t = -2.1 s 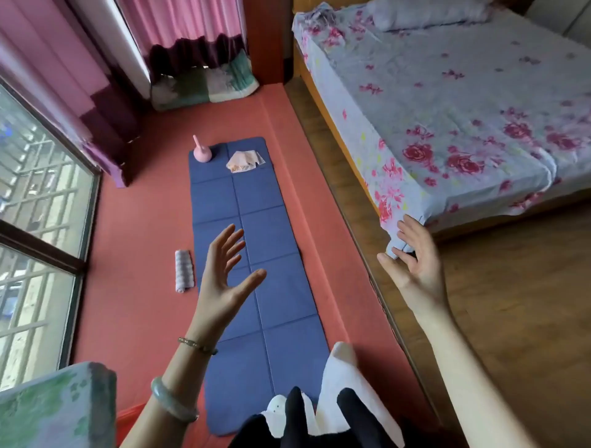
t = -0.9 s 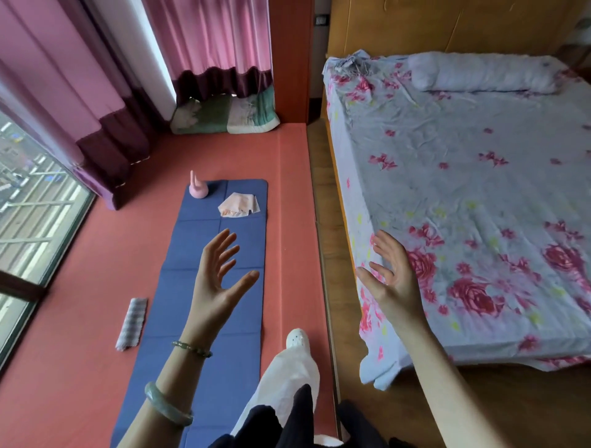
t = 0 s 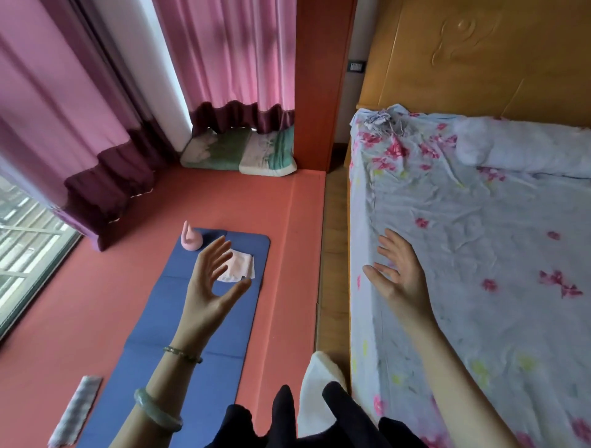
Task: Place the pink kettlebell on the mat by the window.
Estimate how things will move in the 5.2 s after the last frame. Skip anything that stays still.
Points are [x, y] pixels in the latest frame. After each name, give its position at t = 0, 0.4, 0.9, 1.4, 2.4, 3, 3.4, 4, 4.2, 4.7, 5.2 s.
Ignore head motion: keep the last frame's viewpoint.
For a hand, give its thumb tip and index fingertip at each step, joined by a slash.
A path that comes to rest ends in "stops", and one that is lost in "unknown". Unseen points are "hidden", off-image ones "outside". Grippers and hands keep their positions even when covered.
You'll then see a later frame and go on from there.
left hand: [251, 280]/[230, 238] [282, 182]/[262, 154] [267, 111]/[249, 96] [243, 72]/[224, 65] [193, 62]/[172, 66] [124, 71]/[104, 78] [120, 101]/[102, 106] [163, 182]/[151, 191] [175, 202]/[166, 212] [192, 231]/[182, 236] [190, 237]/[187, 237]
right hand: [365, 267]/[382, 230] [369, 165]/[375, 139] [330, 101]/[334, 85] [288, 64]/[288, 52] [202, 49]/[188, 43] [128, 66]/[109, 56] [106, 89]/[82, 85] [138, 163]/[125, 168] [152, 185]/[141, 191] [185, 221]/[178, 228] [186, 220]/[186, 222]

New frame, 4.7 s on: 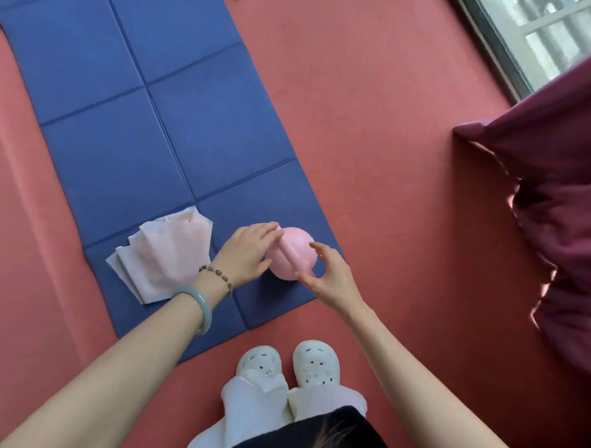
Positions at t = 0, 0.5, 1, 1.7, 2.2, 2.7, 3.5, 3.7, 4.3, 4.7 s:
pink kettlebell: [292, 253] [294, 257] [342, 299] hidden hidden hidden hidden outside outside outside
left hand: [267, 262]/[280, 233] [262, 245]/[275, 241] [234, 290]/[265, 282] unknown
right hand: [299, 275]/[309, 244] [317, 283]/[315, 279] [471, 409]/[433, 366] unknown

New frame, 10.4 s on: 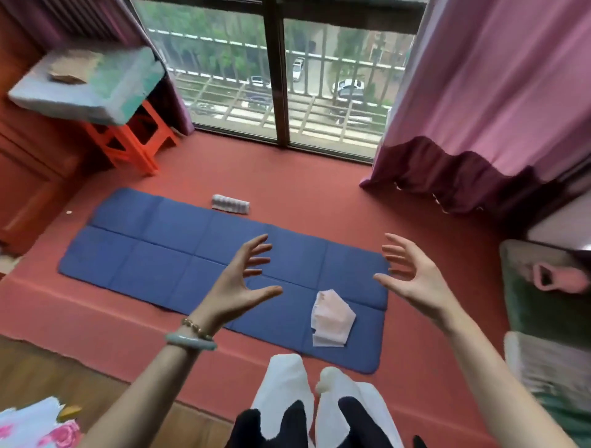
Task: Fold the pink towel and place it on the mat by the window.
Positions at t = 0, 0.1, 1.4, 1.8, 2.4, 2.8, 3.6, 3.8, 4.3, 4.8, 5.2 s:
thin pale pink towel: [331, 319] [331, 319] [331, 319] [331, 320] [337, 281] [342, 266] [343, 302] [344, 302] [343, 282] [343, 257] [335, 257]
left hand: [283, 289]/[269, 235] [288, 288]/[277, 239] [327, 293]/[327, 279] [325, 296]/[326, 289] [325, 270]/[324, 272] [326, 261]/[329, 257] [335, 284]/[333, 280] [337, 285]/[336, 286] [340, 273]/[340, 272] [342, 239]/[341, 240] [339, 233]/[344, 234]
right hand: [373, 278]/[382, 235] [370, 283]/[380, 244] [343, 294]/[342, 282] [338, 303]/[339, 297] [352, 273]/[350, 272] [353, 262]/[353, 261] [359, 284]/[360, 275] [360, 286]/[358, 280] [354, 266]/[351, 265] [372, 252]/[366, 249] [350, 251]/[353, 233]

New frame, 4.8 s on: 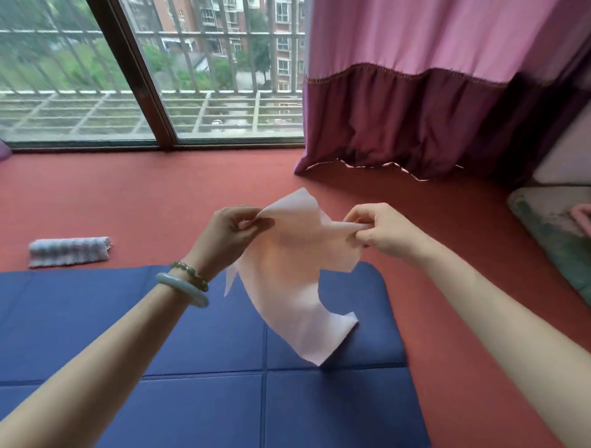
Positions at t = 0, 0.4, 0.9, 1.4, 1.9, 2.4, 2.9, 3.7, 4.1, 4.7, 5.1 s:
thin pale pink towel: [291, 272] [261, 272] [285, 236] [284, 202] [260, 40] hidden hidden hidden hidden hidden hidden
left hand: [273, 221]/[274, 229] [257, 201]/[272, 198] [238, 166]/[236, 165] [220, 99]/[227, 98] [200, 26]/[193, 20] unknown
right hand: [360, 239]/[342, 233] [304, 246]/[298, 200] [316, 147]/[312, 139] [312, 103]/[319, 91] outside unknown

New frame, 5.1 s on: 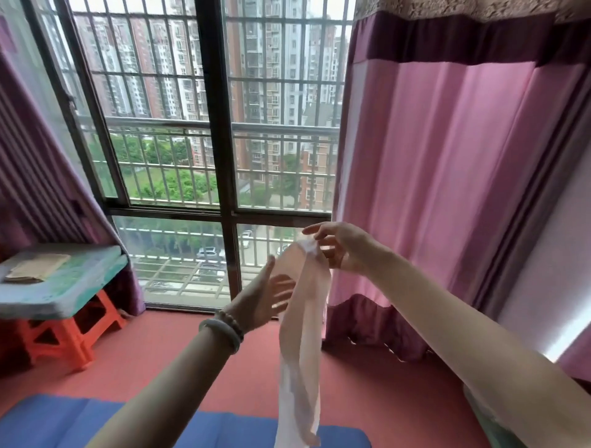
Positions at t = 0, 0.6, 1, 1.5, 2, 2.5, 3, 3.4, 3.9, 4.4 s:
thin pale pink towel: [303, 333] [328, 329] [304, 332] [316, 339] [335, 349] [342, 353] [329, 344] [330, 350] [340, 356] [334, 359]
left hand: [276, 256]/[306, 283] [313, 224]/[306, 225] [292, 248]/[288, 244] [294, 251]/[292, 246] [299, 269]/[294, 268] [307, 259]/[310, 253] [292, 250]/[295, 239] [302, 249]/[299, 235] [303, 261]/[305, 251] [309, 252]/[311, 250]
right hand: [316, 240]/[302, 235] [362, 261]/[346, 281] [342, 250]/[343, 236] [341, 266]/[337, 267] [357, 260]/[350, 256] [372, 268]/[365, 257] [364, 251]/[357, 242] [364, 244]/[360, 236] [356, 264]/[362, 249] [364, 256]/[369, 253]

